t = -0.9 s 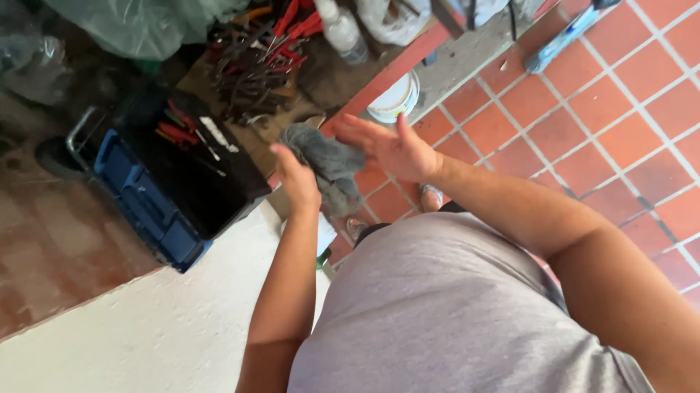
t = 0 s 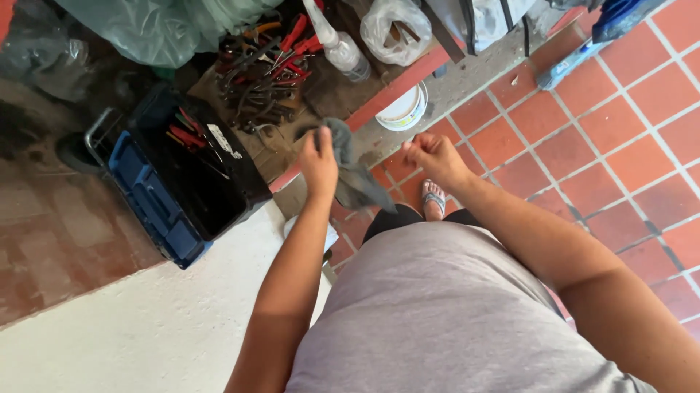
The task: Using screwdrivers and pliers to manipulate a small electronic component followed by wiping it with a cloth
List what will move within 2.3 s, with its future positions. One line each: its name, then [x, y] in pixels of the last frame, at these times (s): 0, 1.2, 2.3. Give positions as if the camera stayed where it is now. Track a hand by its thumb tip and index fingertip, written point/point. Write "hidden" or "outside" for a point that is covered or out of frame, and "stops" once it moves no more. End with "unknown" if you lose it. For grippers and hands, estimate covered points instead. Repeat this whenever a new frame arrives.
gray cloth rag: [350, 172] [331, 123] [331, 123]
left hand: [325, 130]/[321, 130] [282, 191]/[331, 207] [339, 302]/[337, 289]
right hand: [396, 148]/[403, 160] [345, 205]/[340, 212] [367, 339]/[360, 291]

